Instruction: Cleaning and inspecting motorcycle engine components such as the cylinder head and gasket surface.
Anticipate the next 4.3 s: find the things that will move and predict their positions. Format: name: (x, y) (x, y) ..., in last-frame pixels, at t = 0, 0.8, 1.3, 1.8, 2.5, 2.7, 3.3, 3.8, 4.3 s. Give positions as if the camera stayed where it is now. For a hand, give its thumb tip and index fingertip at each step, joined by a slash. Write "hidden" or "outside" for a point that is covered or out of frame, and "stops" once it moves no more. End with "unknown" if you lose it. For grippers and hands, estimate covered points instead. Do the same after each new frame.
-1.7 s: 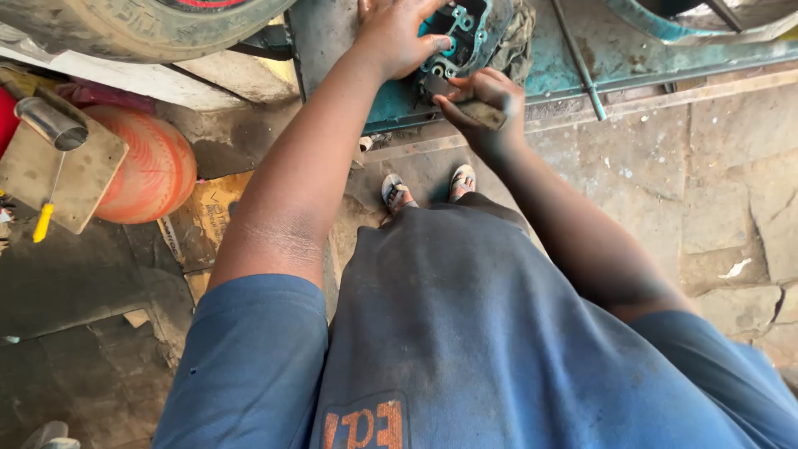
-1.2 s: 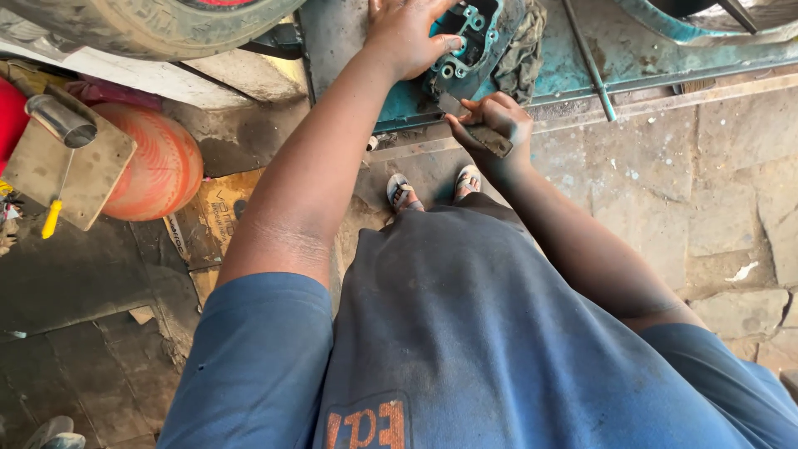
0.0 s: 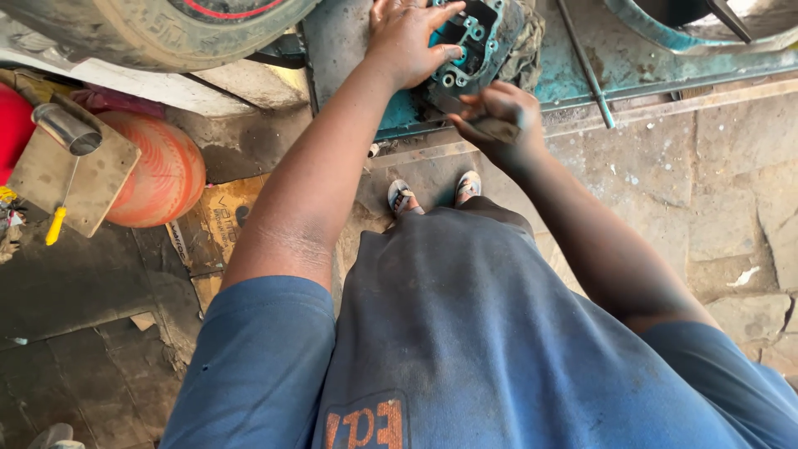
flat metal scraper blade: (476, 120) (473, 112) (479, 105) (467, 116) (472, 113) (472, 104) (501, 127) (480, 119) (464, 120)
right hand: (452, 122)/(471, 121) (447, 110)/(467, 108) (447, 112)/(465, 104) (443, 116)/(462, 113) (447, 112)/(466, 109) (444, 101)/(466, 102) (470, 128)/(493, 127) (449, 117)/(474, 117) (437, 125)/(456, 120)

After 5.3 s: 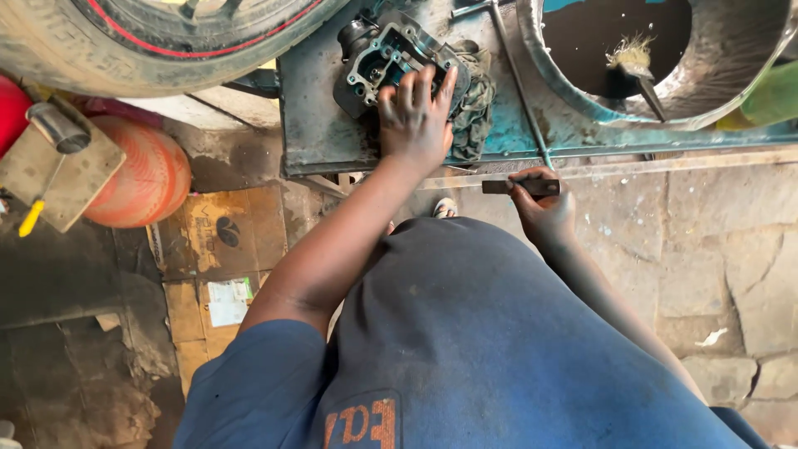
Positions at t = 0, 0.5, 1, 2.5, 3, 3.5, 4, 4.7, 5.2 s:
finned metal cylinder head: (399, 69) (391, 66) (400, 88) (413, 97) (412, 96) (411, 99) (409, 97) (407, 98) (398, 98)
flat metal scraper blade: (521, 187) (526, 174) (522, 166) (521, 76) (519, 67) (498, 28) (512, 58) (500, 40) (497, 67)
left hand: (445, 121)/(451, 63) (426, 143)/(426, 123) (348, 100)/(336, 92) (445, 94)/(448, 65) (444, 96)/(449, 64) (444, 95)/(448, 65) (440, 96)/(445, 65) (440, 98)/(443, 65) (434, 96)/(438, 61)
right hand: (511, 185)/(514, 181) (518, 170)/(518, 165) (518, 158)/(518, 151) (505, 69)/(512, 59) (503, 56)/(509, 46) (477, 29)/(475, 20) (486, 57)/(489, 46) (476, 51)/(475, 43) (471, 61)/(477, 50)

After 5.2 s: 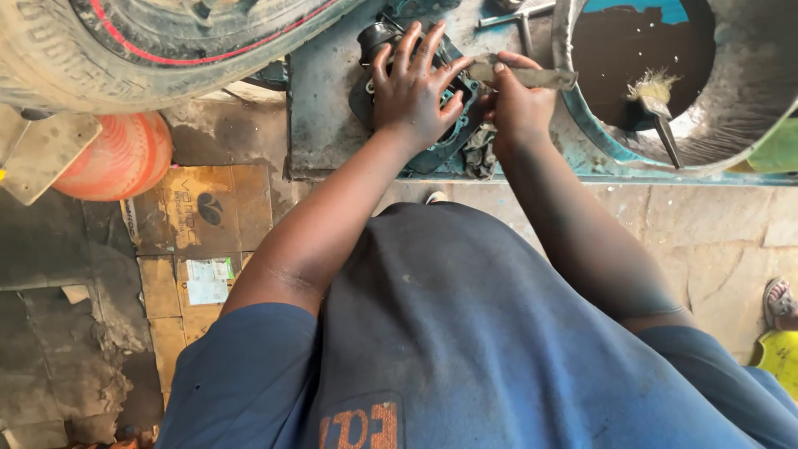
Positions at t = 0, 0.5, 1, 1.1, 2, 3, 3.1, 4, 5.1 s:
finned metal cylinder head: (419, 96) (429, 97) (432, 98) (431, 96) (444, 92) (455, 85) (458, 83) (452, 75) (433, 60)
flat metal scraper blade: (524, 76) (536, 57) (514, 26) (520, 24) (513, 52) (482, 40) (490, 37) (510, 58) (559, 164)
left hand: (456, 98)/(465, 62) (466, 95)/(455, 77) (468, 96)/(448, 82) (468, 96)/(449, 82) (465, 99)/(452, 92) (434, 103)/(443, 99) (433, 106)/(445, 100) (459, 143)/(456, 93) (462, 101)/(489, 36)
right hand: (498, 66)/(504, 55) (510, 53)/(512, 38) (495, 33)/(490, 33) (500, 33)/(498, 28) (491, 57)/(492, 47) (482, 26)/(484, 22) (491, 16)/(488, 18) (497, 78)/(493, 83) (539, 157)/(537, 150)

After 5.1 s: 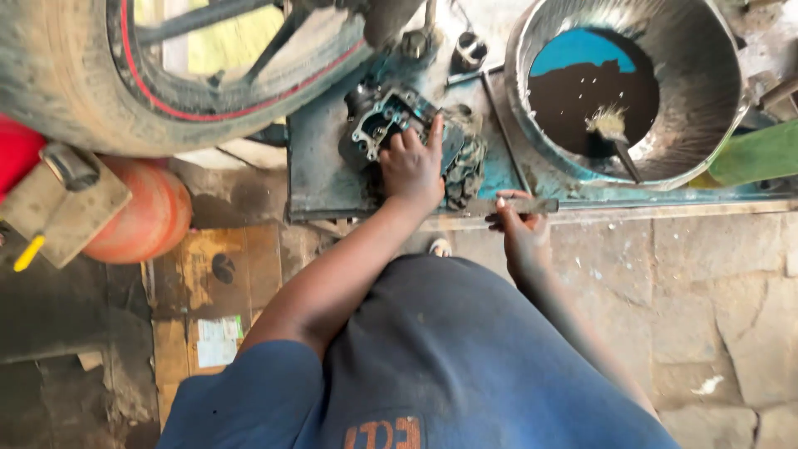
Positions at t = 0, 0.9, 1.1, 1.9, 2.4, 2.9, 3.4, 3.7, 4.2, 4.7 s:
finned metal cylinder head: (397, 128) (356, 167) (368, 172) (406, 180) (417, 165) (423, 162) (421, 151) (420, 148) (433, 159) (429, 156)
flat metal scraper blade: (520, 206) (498, 205) (498, 208) (467, 205) (484, 194) (467, 178) (473, 175) (509, 182) (511, 190) (485, 189)
left hand: (427, 159)/(440, 106) (323, 192)/(327, 154) (334, 187)/(337, 146) (388, 185)/(390, 134) (408, 157)/(403, 125) (419, 151)/(414, 135) (414, 139)/(407, 125) (413, 132)/(407, 117) (434, 146)/(416, 114) (432, 139)/(422, 125)
right hand: (501, 201)/(500, 195) (487, 202)/(487, 195) (483, 206)/(486, 199) (460, 206)/(456, 193) (476, 192)/(473, 183) (453, 176)/(453, 165) (475, 170)/(474, 159) (512, 178)/(513, 167) (500, 181)/(500, 171) (452, 198)/(428, 174)

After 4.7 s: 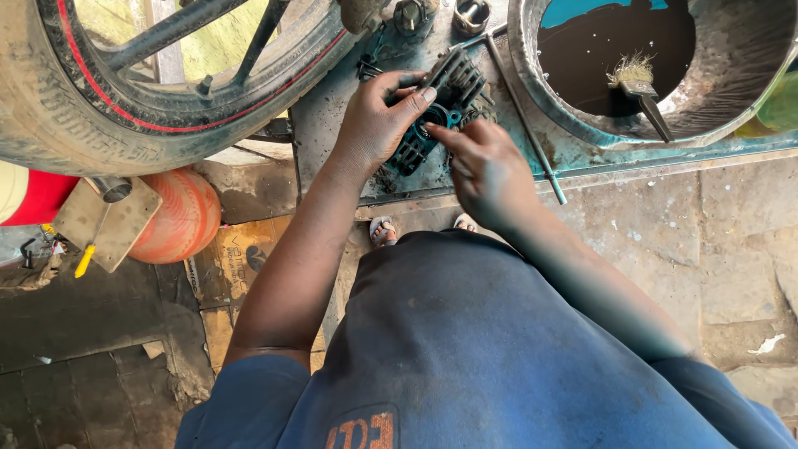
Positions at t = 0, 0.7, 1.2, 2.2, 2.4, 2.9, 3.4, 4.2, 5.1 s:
finned metal cylinder head: (431, 112) (435, 107) (438, 104) (432, 110) (429, 107) (428, 109) (435, 118) (449, 131) (443, 117)
flat metal scraper blade: (494, 141) (453, 144) (454, 156) (512, 139) (501, 139) (520, 109) (532, 81) (554, 58) (526, 45)
left hand: (431, 92)/(421, 79) (434, 91)/(425, 77) (434, 88)/(424, 77) (430, 92)/(418, 77) (424, 89)/(416, 72) (424, 96)/(428, 62) (437, 120)/(442, 81) (445, 146)/(462, 104) (441, 132)/(458, 82)
right hand: (458, 154)/(430, 131) (443, 155)/(425, 124) (446, 156)/(425, 117) (504, 131)/(519, 118) (524, 128)/(521, 110) (541, 108)/(547, 87) (552, 66)/(570, 57) (587, 22)/(586, 2) (535, 18)/outside

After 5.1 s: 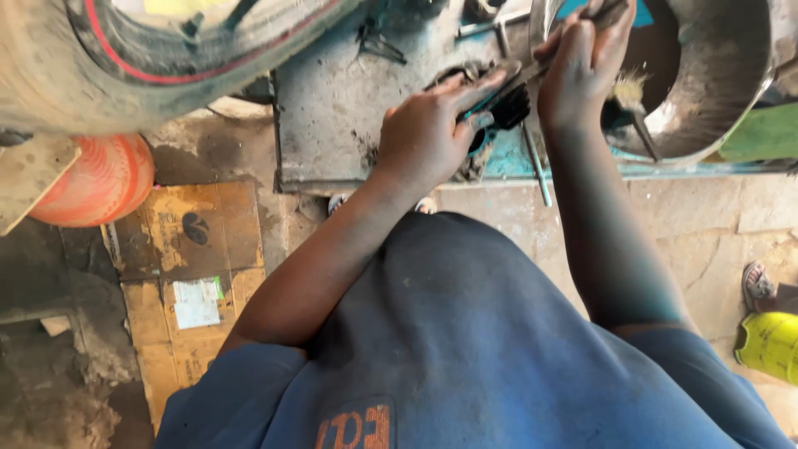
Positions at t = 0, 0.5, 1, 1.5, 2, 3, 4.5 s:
finned metal cylinder head: (480, 106) (481, 116) (483, 122) (486, 133) (491, 133) (483, 115) (481, 80)
flat metal scraper blade: (567, 47) (564, 65) (591, 92) (571, 110) (567, 117) (571, 141) (529, 154)
left hand: (474, 121)/(504, 73) (470, 127)/(487, 70) (477, 133)/(462, 111) (487, 147)/(472, 122) (483, 147)/(473, 122) (489, 119)/(494, 86) (474, 79)/(471, 59)
right hand: (582, 22)/(587, 1) (588, 29)/(592, 32) (600, 77)/(611, 67) (583, 85)/(584, 78) (592, 84)/(586, 84) (591, 140)/(608, 124) (525, 140)/(525, 147)

